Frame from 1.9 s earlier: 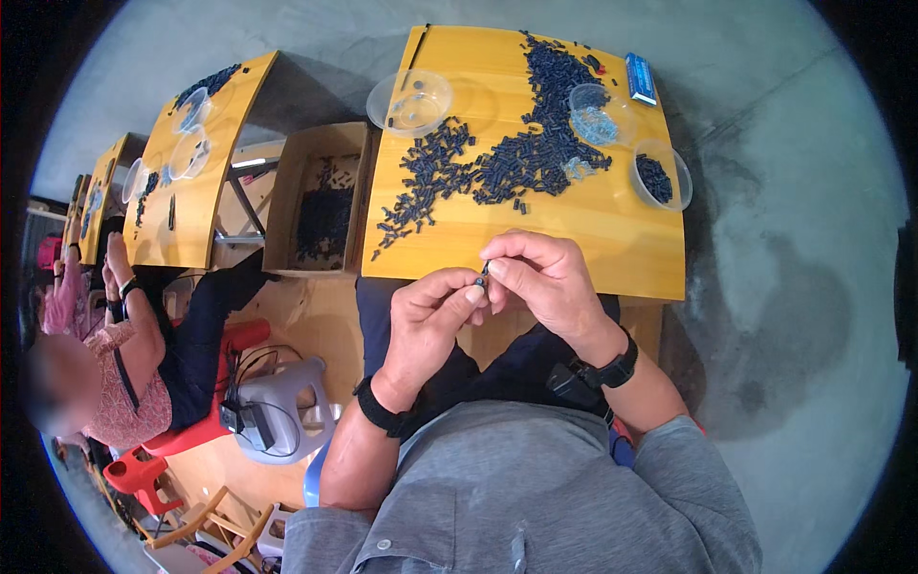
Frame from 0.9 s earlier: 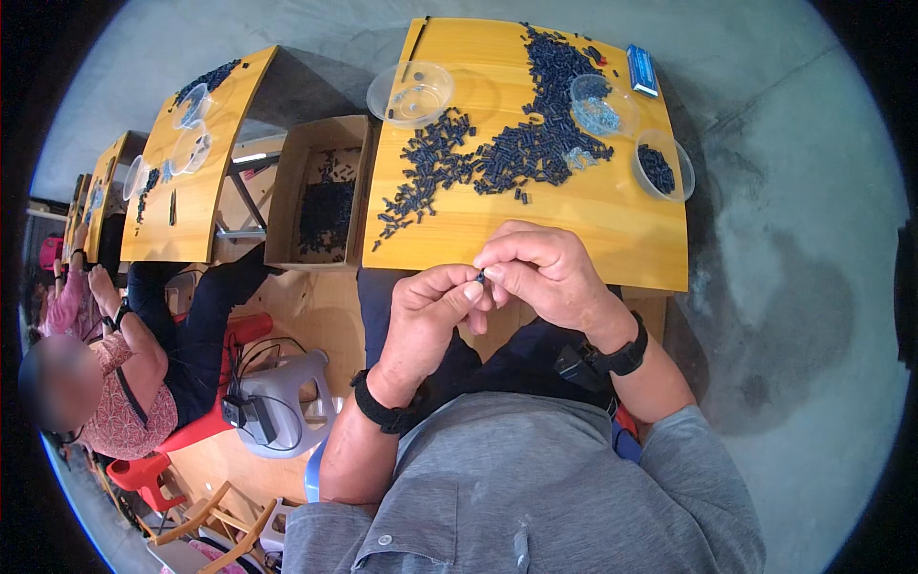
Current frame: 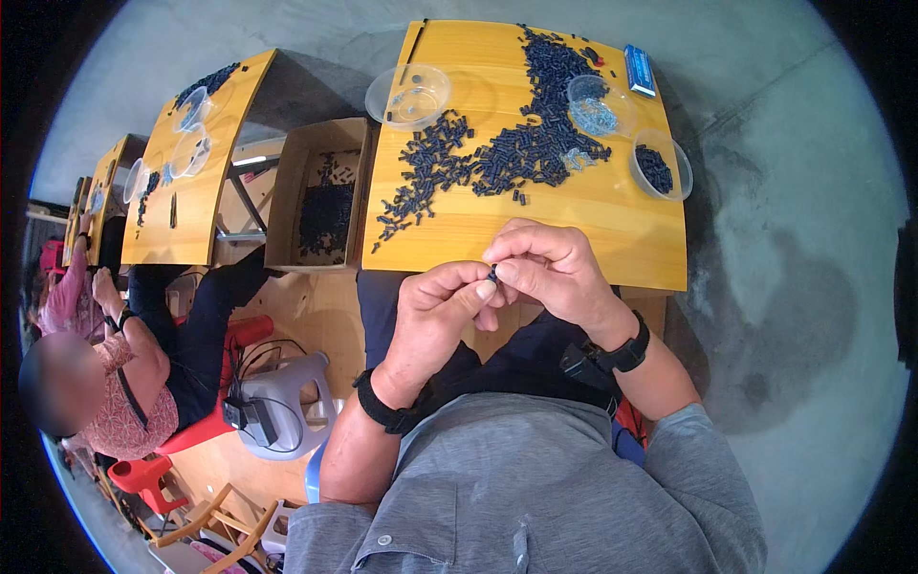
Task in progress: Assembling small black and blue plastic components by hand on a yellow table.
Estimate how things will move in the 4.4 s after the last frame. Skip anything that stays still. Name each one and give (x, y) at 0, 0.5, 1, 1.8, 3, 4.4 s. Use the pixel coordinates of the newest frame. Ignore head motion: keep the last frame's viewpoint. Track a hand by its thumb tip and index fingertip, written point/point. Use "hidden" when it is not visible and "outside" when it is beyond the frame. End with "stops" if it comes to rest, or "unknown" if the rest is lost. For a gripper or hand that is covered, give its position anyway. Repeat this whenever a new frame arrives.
small black plastic housing: (493, 276) (494, 284) (498, 278) (503, 281) (509, 293) hidden
left hand: (487, 285)/(498, 280) (489, 293)/(504, 290) (491, 288)/(503, 281) (499, 290)/(510, 279) (501, 304)/(510, 278) (472, 296)/(474, 290)
right hand: (504, 266)/(493, 266) (503, 271)/(496, 274) (508, 274)/(498, 276) (518, 241)/(510, 314) (519, 261)/(517, 307) (528, 198)/(532, 198)

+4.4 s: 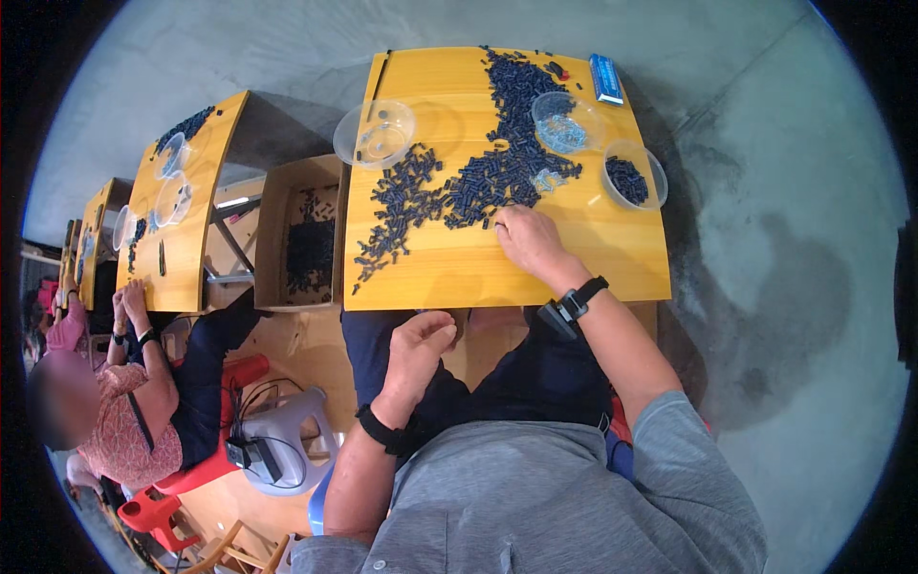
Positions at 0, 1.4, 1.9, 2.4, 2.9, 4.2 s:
tiny light blue plastic insert: hidden hidden (548, 188) (561, 205) (514, 231) (462, 315)
right hand: (501, 225)/(506, 224) (559, 210)/(560, 211) (554, 195)/(554, 188) (560, 209)/(560, 208) (529, 229)/(519, 226) (469, 308)/(467, 315)

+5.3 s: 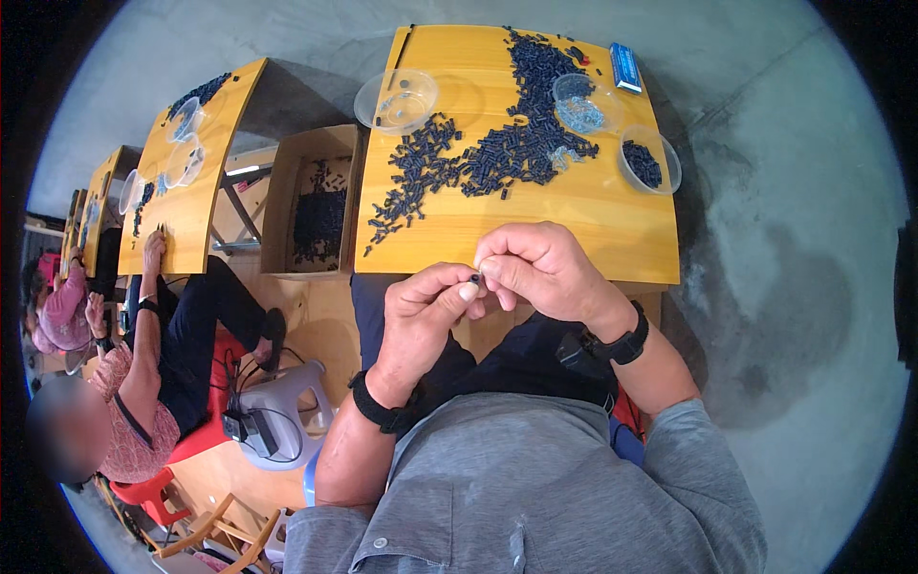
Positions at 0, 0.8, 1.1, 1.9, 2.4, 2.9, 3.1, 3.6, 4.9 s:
tiny black plastic pin: hidden hidden hidden hidden hidden hidden hidden (502, 231) (474, 270)
right hand: (490, 258)/(484, 272) (480, 273)/(479, 276) (484, 282)/(485, 281) (524, 193)/(520, 190) (513, 188)/(516, 186) (520, 199)/(520, 205) (515, 208)/(510, 212) (510, 222)/(501, 220) (485, 270)/(475, 266)

